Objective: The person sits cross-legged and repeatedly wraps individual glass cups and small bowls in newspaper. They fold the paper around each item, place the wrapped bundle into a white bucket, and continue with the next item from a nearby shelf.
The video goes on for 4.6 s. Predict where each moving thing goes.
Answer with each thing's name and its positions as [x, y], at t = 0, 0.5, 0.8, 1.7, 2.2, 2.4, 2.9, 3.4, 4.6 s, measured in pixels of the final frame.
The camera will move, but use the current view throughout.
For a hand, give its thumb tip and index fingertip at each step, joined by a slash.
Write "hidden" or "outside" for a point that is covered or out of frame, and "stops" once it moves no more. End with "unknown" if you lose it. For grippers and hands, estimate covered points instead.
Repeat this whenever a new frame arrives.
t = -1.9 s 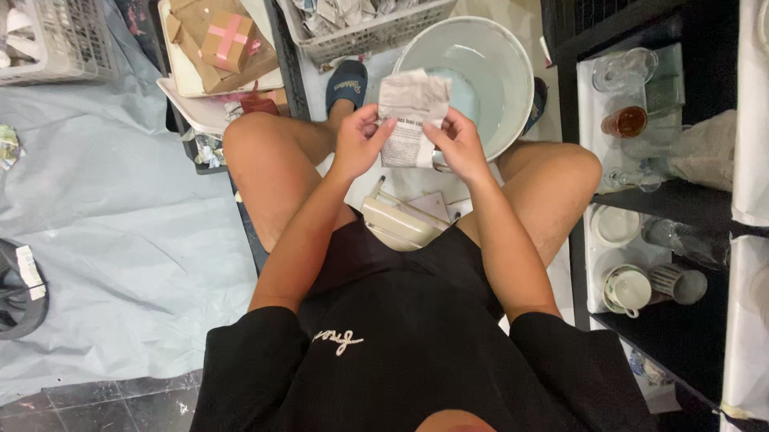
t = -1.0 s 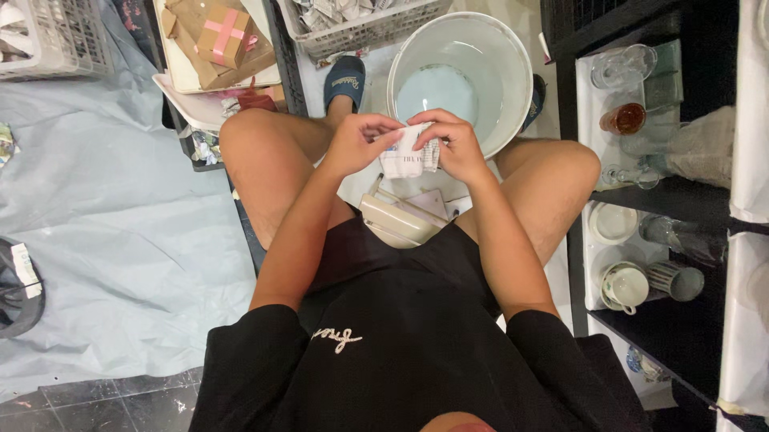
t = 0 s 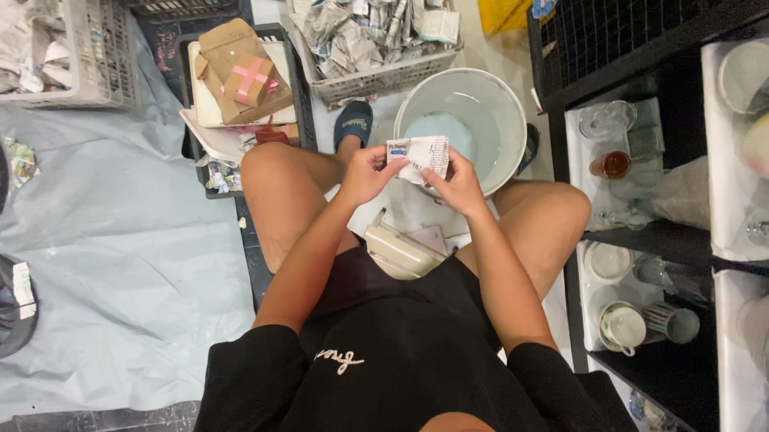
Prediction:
small folded newspaper piece: [417, 158] [420, 163] [424, 160] [415, 165] [412, 166] [452, 120] [409, 61] hidden hidden
left hand: [405, 164]/[409, 155] [406, 163]/[411, 161] [410, 167]/[413, 162] [403, 168]/[410, 154] [409, 163]/[412, 150] [407, 157]/[398, 117] [400, 159]/[389, 119] [434, 180]/[439, 148] [486, 233]/[505, 223]
right hand: [429, 164]/[429, 154] [431, 164]/[428, 164] [435, 161]/[430, 160] [430, 169]/[426, 156] [422, 168]/[423, 159] [471, 125]/[472, 117] [399, 66]/[414, 33] [469, 130]/[488, 97] [572, 340]/[589, 331]

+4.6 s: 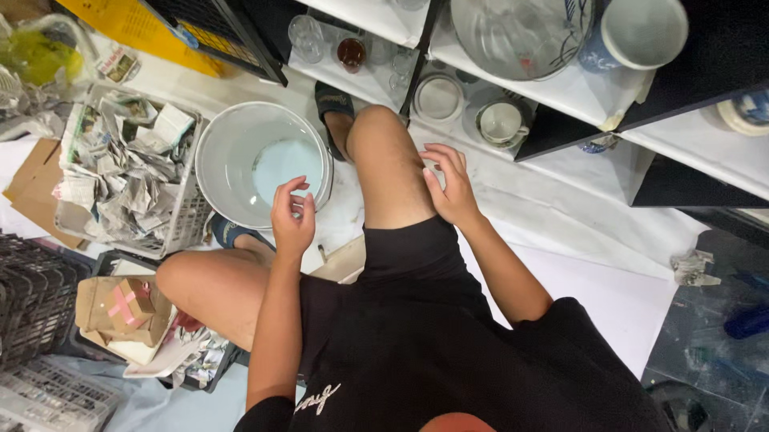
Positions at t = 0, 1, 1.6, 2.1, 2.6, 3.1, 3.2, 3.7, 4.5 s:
small clear glass: [380, 50] [391, 63] [401, 54] [360, 42] hidden hidden hidden hidden hidden
left hand: [310, 197]/[304, 179] [310, 193]/[304, 176] [306, 187]/[301, 172] [304, 185]/[298, 168] [303, 182]/[298, 165] [305, 182]/[300, 165] [304, 183]/[300, 166] [308, 187]/[303, 171] [301, 193]/[295, 177]
right hand: [426, 171]/[422, 153] [375, 66]/[380, 49] [394, 46]/[391, 41] [359, 20]/[359, 10] [334, 1]/outside [339, 14]/[345, 6] [354, 16]/[358, 8] [392, 22]/[400, 6] [397, 18]/[400, 0]

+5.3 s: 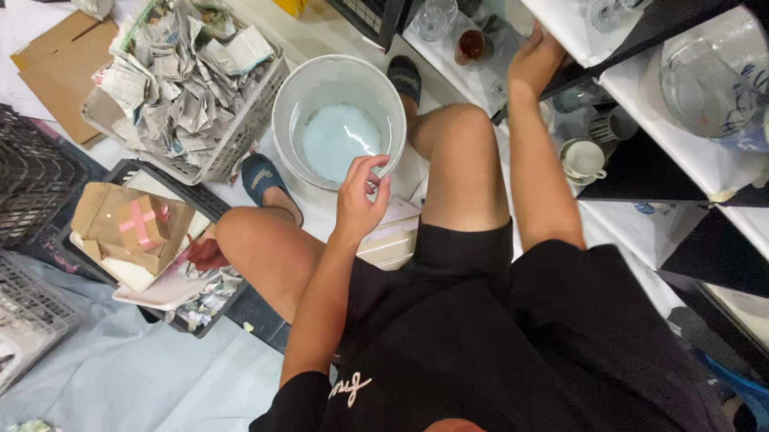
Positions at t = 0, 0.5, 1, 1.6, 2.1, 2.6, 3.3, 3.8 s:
tall clear glass: hidden [474, 86] [355, 202] [317, 191] [294, 192] [322, 212] [344, 206] [346, 210]
large crumpled newspaper sheet: [521, 17] [468, 83] [356, 172] [320, 167] [289, 172] [342, 188] [365, 219] [344, 204]
left hand: [386, 181]/[386, 160] [358, 167]/[360, 151] [344, 211]/[352, 177] [340, 206]/[303, 175] [274, 194]/[280, 176] [301, 220]/[328, 185] [332, 226]/[350, 189] [356, 213]/[348, 180]
right hand: [537, 26]/[548, 17] [501, 100]/[517, 79] [390, 159]/[382, 149] [322, 205]/[321, 191] [332, 212]/[340, 169] [377, 171]/[374, 143] [389, 199]/[387, 192] [362, 207]/[357, 184]

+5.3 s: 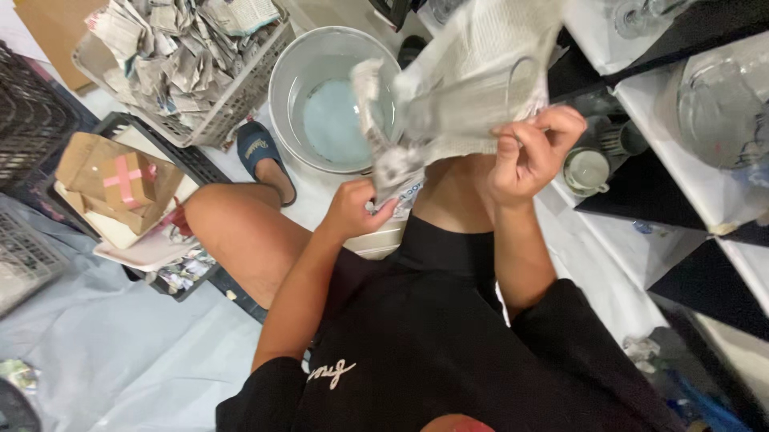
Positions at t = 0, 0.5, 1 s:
tall clear glass: [469, 106] [532, 84] [546, 53]
large crumpled newspaper sheet: [445, 96] [371, 147] [400, 177]
left hand: [394, 201]/[381, 199] [375, 219]/[366, 211] [399, 233]/[400, 224]
right hand: [497, 133]/[497, 131] [522, 111]/[532, 112] [520, 82]/[525, 76]

